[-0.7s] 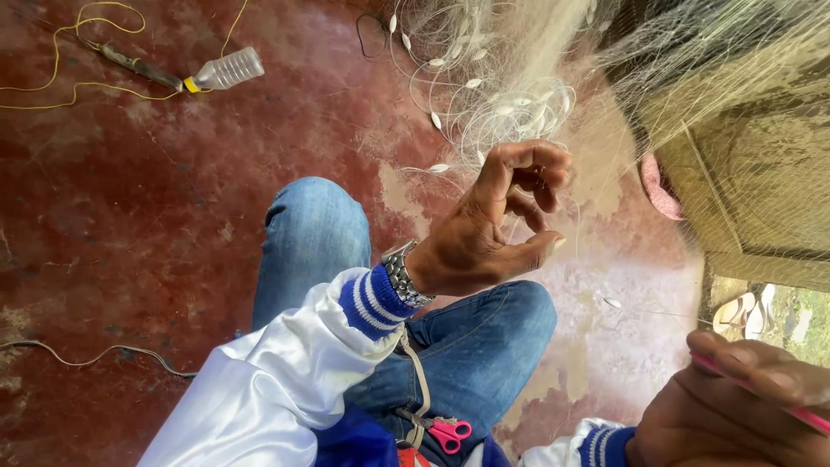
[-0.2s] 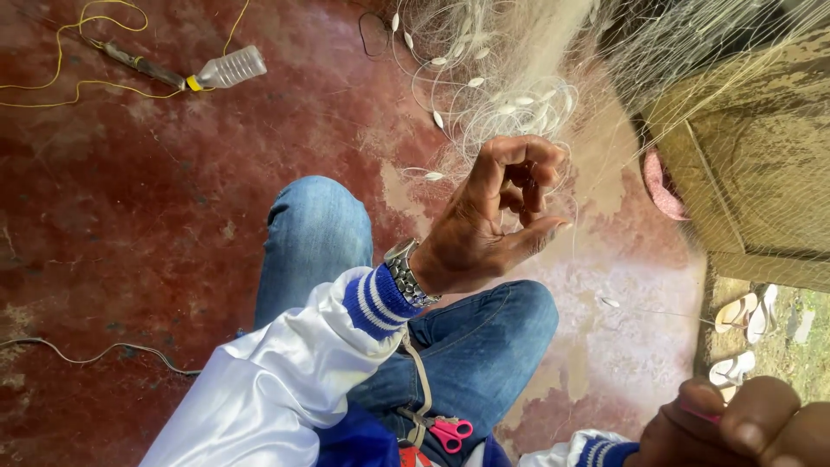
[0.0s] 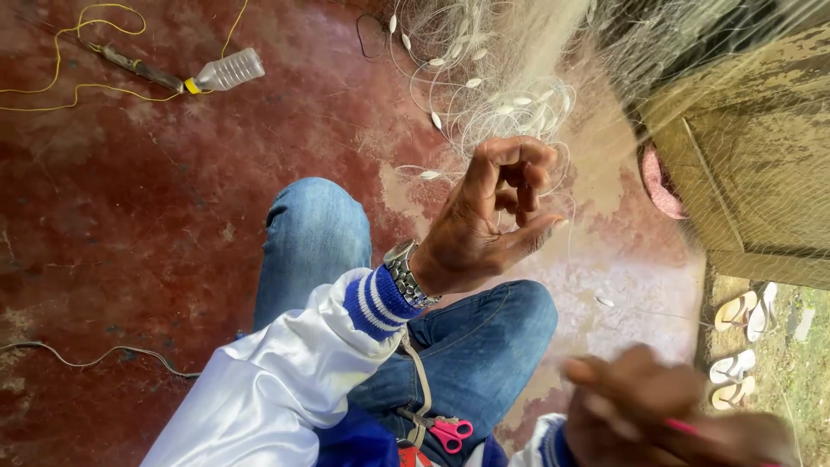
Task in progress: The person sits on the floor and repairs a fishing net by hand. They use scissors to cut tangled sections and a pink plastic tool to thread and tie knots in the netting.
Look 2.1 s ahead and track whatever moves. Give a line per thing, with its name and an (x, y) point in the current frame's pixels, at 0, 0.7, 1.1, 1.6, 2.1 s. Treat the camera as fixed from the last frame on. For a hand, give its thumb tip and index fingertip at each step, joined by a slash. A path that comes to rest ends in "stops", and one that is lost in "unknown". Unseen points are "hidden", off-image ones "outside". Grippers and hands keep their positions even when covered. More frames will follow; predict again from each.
pink plastic netting needle: (685, 429) (576, 236) (562, 240) (693, 371) (703, 440)
left hand: (559, 227)/(543, 160) (534, 191)/(531, 159) (542, 196)/(540, 162) (538, 224)/(550, 161) (550, 220)/(546, 154)
right hand: (718, 458)/(710, 438) (566, 231)/(573, 221) (549, 251)/(579, 228) (721, 412)/(731, 385) (731, 464)/(687, 432)

